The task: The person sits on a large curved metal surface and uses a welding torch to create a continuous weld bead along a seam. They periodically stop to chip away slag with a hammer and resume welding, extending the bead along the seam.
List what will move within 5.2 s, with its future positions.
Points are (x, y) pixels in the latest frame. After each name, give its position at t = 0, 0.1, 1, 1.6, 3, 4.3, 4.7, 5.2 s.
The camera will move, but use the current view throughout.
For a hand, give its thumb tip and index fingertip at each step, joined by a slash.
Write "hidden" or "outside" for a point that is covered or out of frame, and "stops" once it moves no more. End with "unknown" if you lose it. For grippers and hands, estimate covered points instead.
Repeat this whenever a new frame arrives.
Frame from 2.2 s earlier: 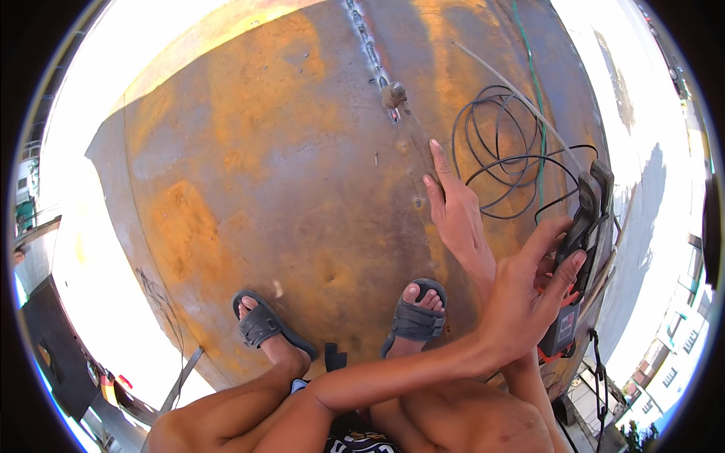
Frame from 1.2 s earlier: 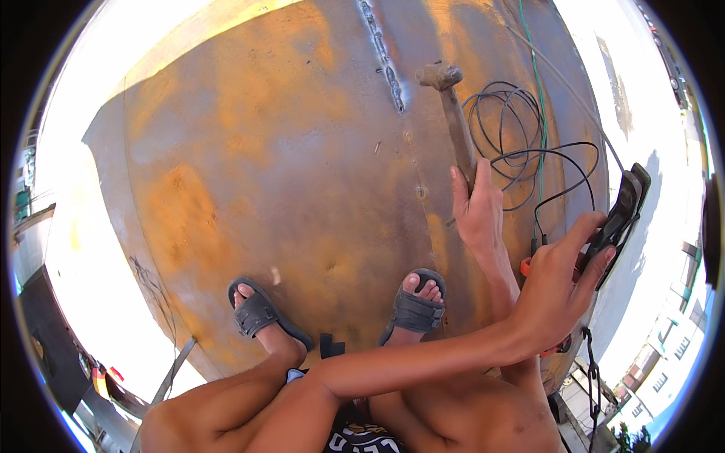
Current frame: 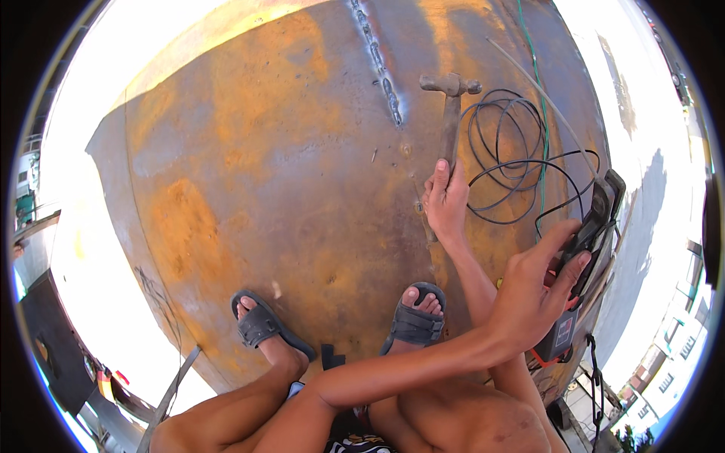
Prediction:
ball-peen hammer with wooden handle: (450, 130) (416, 133) (416, 144) (430, 112) (405, 120) (414, 127) (436, 218) (472, 295)
black welding electrode holder with rod: (598, 220) (588, 214) (590, 229) (587, 217) (579, 211) (583, 222) (545, 227) (506, 232)
left hand: (578, 260)/(571, 227) (573, 255)/(565, 221) (574, 264)/(567, 235) (574, 255)/(566, 225) (568, 249)/(555, 221) (571, 256)/(561, 228) (522, 248)/(518, 224) (490, 246)/(486, 225)
right hand: (430, 160)/(432, 178) (420, 155)/(424, 175) (423, 161)/(424, 183) (422, 124)/(421, 147) (404, 138)/(412, 159) (416, 140)/(431, 156) (443, 253)/(449, 251) (478, 294)/(490, 292)

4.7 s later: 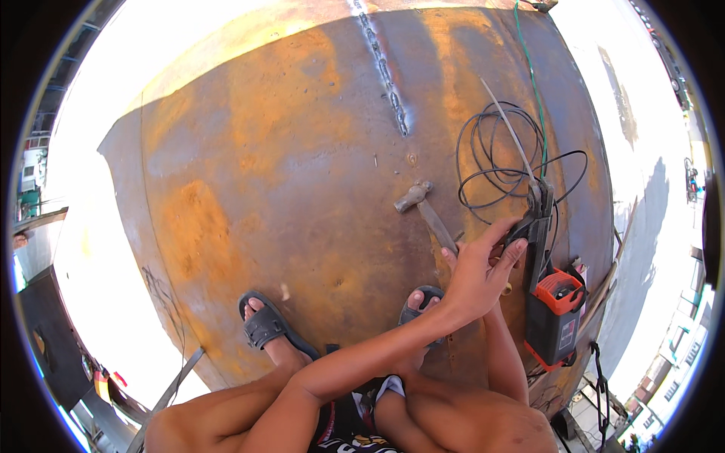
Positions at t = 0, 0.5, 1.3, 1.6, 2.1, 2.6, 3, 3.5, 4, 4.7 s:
ball-peen hammer with wooden handle: (435, 224) (472, 299) hidden hidden hidden hidden hidden hidden hidden hidden
black welding electrode holder with rod: (538, 223) (501, 231) (450, 219) (448, 221) (441, 219) stops
left hand: (517, 243)/(513, 223) (487, 245)/(483, 226) (430, 251)/(426, 214) (431, 253)/(427, 219) (431, 247)/(427, 218) unknown
right hand: (442, 257)/(449, 256) (478, 298)/(490, 296) (451, 237)/(460, 211) (446, 239)/(448, 226) stops

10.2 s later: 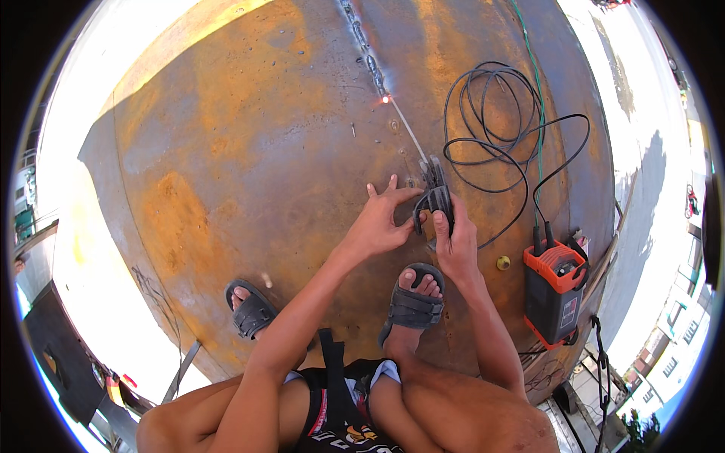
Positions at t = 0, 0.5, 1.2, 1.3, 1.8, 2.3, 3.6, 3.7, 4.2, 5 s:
black welding electrode holder with rod: (437, 194) (437, 193) (439, 189) (438, 188) (436, 188) (434, 187) (438, 190) (440, 191) (447, 194) (473, 184)
left hand: (420, 221)/(418, 190) (419, 221)/(419, 191) (424, 221)/(418, 189) (424, 220)/(417, 189) (423, 219)/(417, 189) (421, 218)/(417, 187) (422, 219)/(417, 187) (424, 219)/(418, 187) (418, 221)/(422, 189) (444, 219)/(428, 186)
right hand: (436, 211)/(443, 193) (434, 211)/(442, 193) (436, 208)/(443, 190) (436, 207)/(443, 190) (434, 206)/(441, 189) (434, 204)/(439, 188) (435, 208)/(443, 191) (437, 209)/(445, 191) (439, 218)/(449, 191) (471, 216)/(471, 192)

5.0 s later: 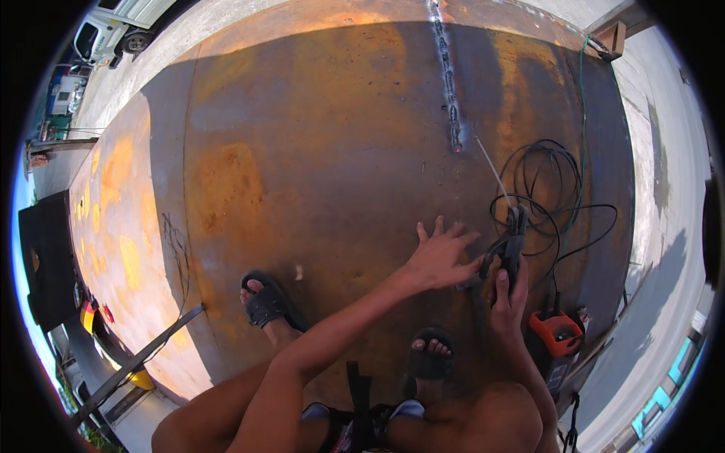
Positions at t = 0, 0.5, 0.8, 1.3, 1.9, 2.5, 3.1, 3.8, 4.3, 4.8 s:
black welding electrode holder with rod: (512, 242) (489, 247) (476, 240) stops
left hand: (479, 265)/(473, 234) (460, 260)/(453, 228) (449, 254)/(446, 231) (444, 250)/(441, 236) stops
right hand: (503, 269)/(508, 249) (482, 274)/(493, 254) (471, 266)/(486, 245) stops

